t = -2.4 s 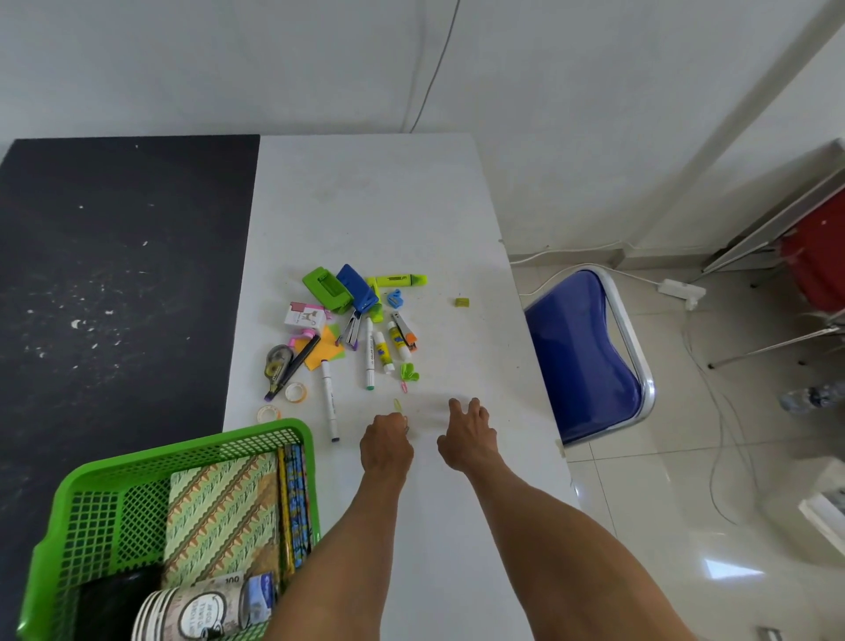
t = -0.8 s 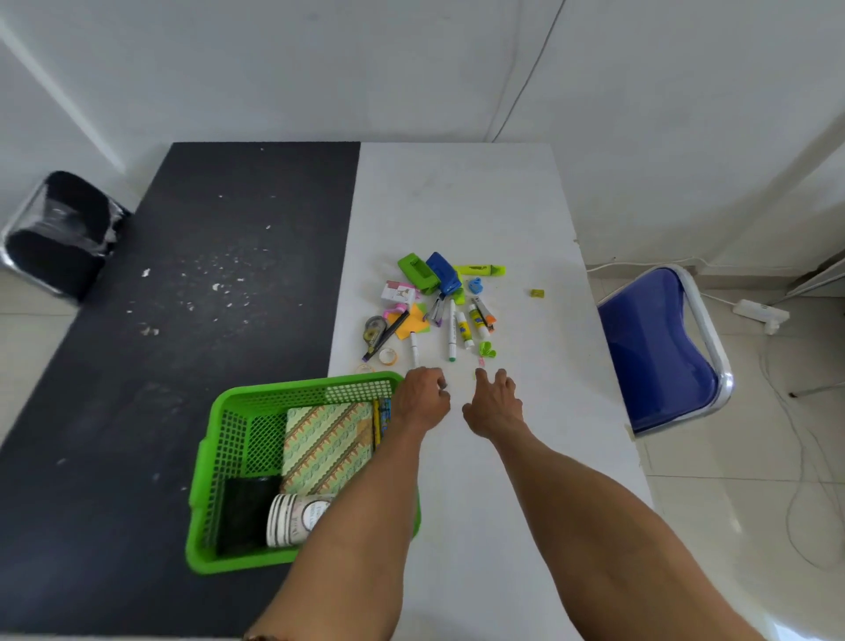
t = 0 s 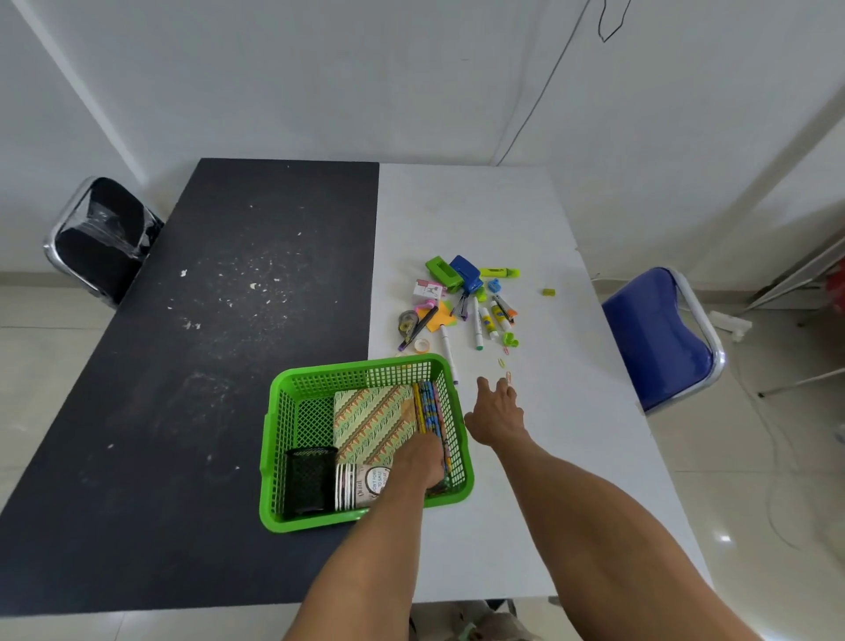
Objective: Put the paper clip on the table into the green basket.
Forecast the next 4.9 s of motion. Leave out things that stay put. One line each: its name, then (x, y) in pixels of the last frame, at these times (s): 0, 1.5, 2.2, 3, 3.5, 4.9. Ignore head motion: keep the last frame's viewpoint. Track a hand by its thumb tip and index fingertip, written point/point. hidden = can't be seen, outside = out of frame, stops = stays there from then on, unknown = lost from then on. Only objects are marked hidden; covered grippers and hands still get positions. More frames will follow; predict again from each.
left hand: (432, 469)/(436, 464) (492, 364)/(489, 358) (494, 369)/(491, 362) (493, 367)/(489, 361) (496, 368)/(491, 360) (400, 404)/(393, 404)
right hand: (470, 412)/(482, 380) (513, 374)/(511, 366) (517, 376)/(517, 370) (523, 375)/(517, 376) (516, 369)/(512, 361) (423, 455)/(420, 454)

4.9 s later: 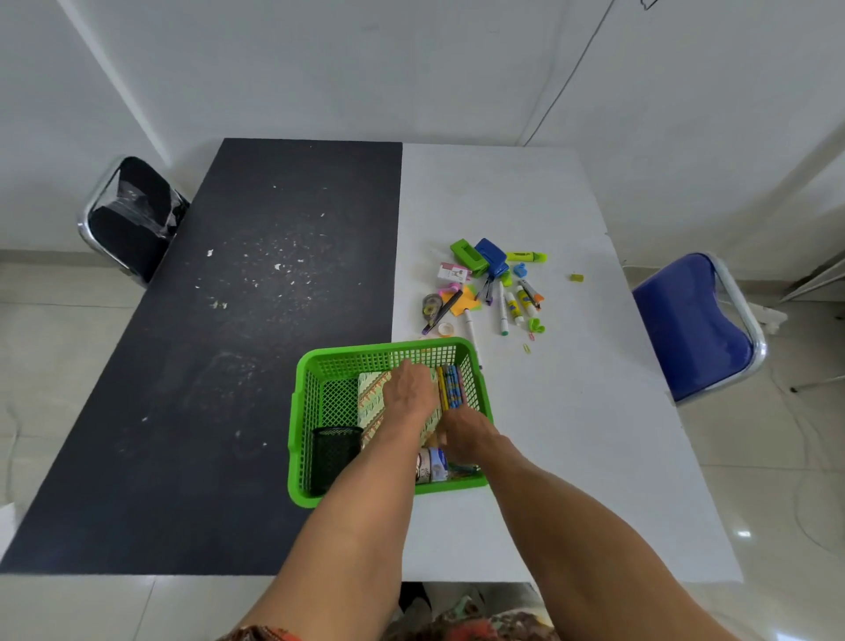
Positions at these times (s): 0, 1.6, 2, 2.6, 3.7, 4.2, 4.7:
left hand: (426, 387)/(419, 387) (425, 387)/(423, 385) (430, 386)/(426, 385) (430, 381)/(427, 378) (471, 352)/(470, 342) (509, 339)/(509, 333) (510, 339)/(509, 332)
right hand: (449, 438)/(445, 437) (453, 447)/(455, 444) (452, 442)/(453, 438) (452, 456)/(452, 452) (506, 370)/(498, 372) (532, 343)/(533, 341) (538, 346)/(536, 344)

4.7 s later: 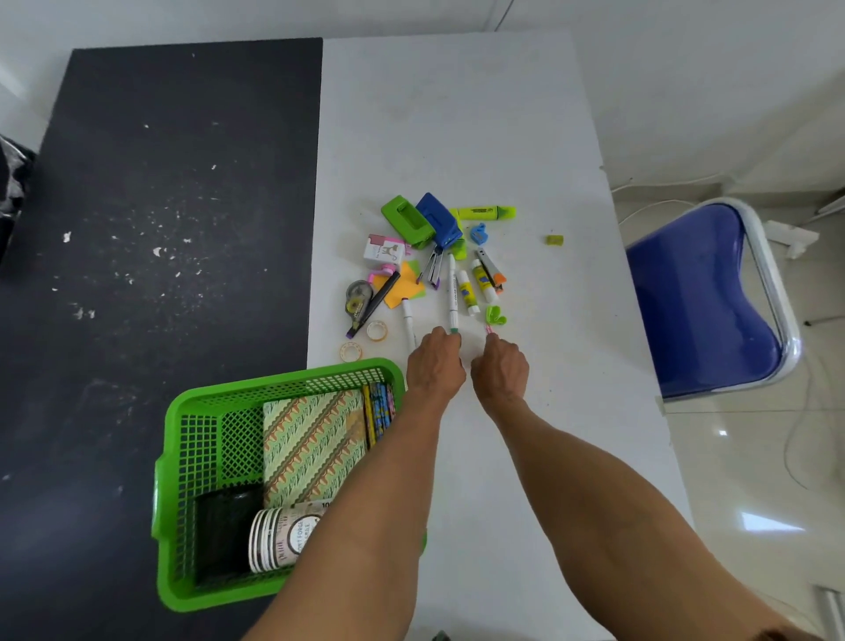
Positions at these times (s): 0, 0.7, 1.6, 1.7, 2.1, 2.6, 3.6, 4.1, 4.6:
left hand: (452, 353)/(453, 338) (390, 390)/(392, 373) (333, 454)/(335, 450) (331, 448)/(334, 443) (357, 409)/(364, 388) (440, 377)/(446, 359) (436, 376)/(441, 361) (342, 417)/(355, 406) (287, 455)/(300, 440)
right hand: (491, 356)/(490, 350) (440, 401)/(440, 390) (375, 516)/(377, 495) (370, 505)/(375, 495) (401, 433)/(399, 435) (486, 377)/(480, 366) (496, 391)/(489, 384) (400, 440)/(392, 424) (367, 534)/(371, 510)

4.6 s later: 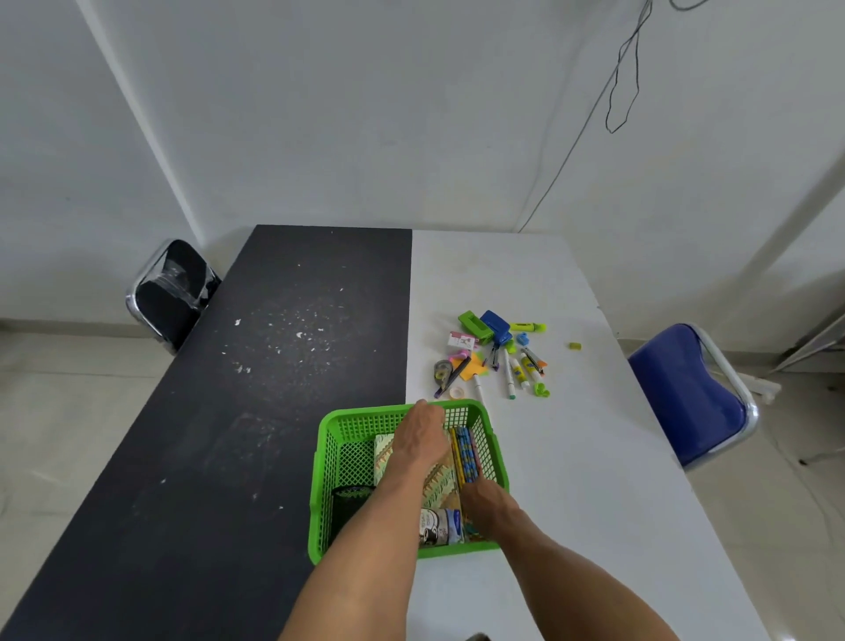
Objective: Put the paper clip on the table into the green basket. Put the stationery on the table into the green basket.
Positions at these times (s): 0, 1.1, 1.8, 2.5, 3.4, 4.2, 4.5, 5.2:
green hole punch: (475, 326) (475, 326) (475, 326) (469, 317) (403, 334) (359, 446) stops
left hand: (434, 426)/(439, 421) (436, 415)/(440, 408) (463, 340)/(467, 334) (441, 334)/(443, 331) (401, 321)/(396, 324) (359, 429)/(351, 439) (354, 430)/(336, 421) (342, 435)/(336, 433)
right hand: (476, 508)/(474, 497) (480, 474)/(476, 483) (500, 348)/(492, 347) (468, 320)/(476, 321) (401, 335)/(412, 332) (362, 454)/(371, 440) (351, 451)/(368, 435) (351, 456)/(370, 465)

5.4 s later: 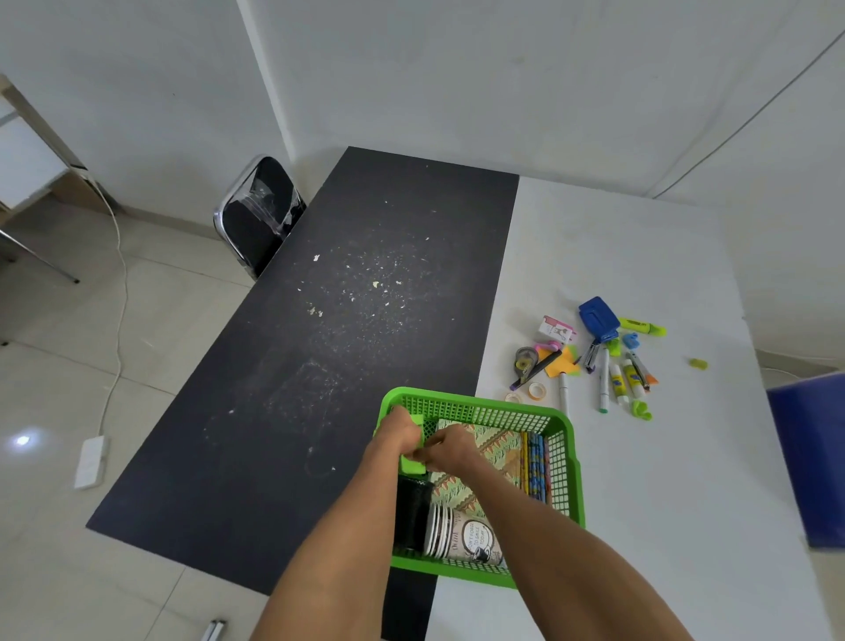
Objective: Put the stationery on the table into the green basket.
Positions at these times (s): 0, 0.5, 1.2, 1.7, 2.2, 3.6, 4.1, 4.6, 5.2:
blue hole punch: (598, 317) (598, 317) (598, 317) (598, 317) (598, 317) (600, 310) (472, 390) (416, 436) (412, 445)
left hand: (412, 429)/(400, 416) (410, 432)/(408, 418) (408, 428)/(404, 420) (408, 427)/(407, 420) (438, 396)/(439, 385) (479, 307)/(487, 305) (456, 377)/(457, 383) (415, 398)/(420, 398) (411, 398)/(421, 387)
right hand: (404, 458)/(421, 460) (410, 468)/(418, 449) (405, 464)/(411, 444) (417, 475)/(411, 451) (470, 413)/(462, 402) (613, 310)/(608, 323) (487, 405)/(494, 414) (413, 458)/(428, 459) (420, 468)/(424, 460)

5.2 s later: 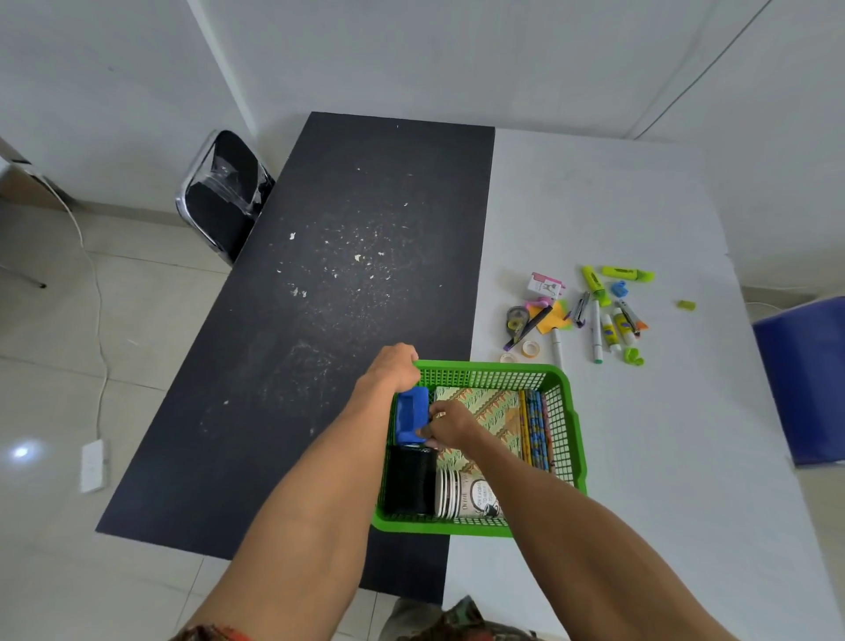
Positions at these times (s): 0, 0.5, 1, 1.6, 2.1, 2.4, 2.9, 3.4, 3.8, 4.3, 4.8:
right hand: (423, 437)/(426, 429) (413, 430)/(426, 431) (407, 425)/(414, 426) (416, 426)/(427, 424) (438, 410)/(421, 407) (422, 421)/(402, 402) (394, 424)/(420, 390) (395, 425)/(414, 423) (405, 429)/(419, 426) (421, 429)/(435, 427) (410, 405)/(428, 388)

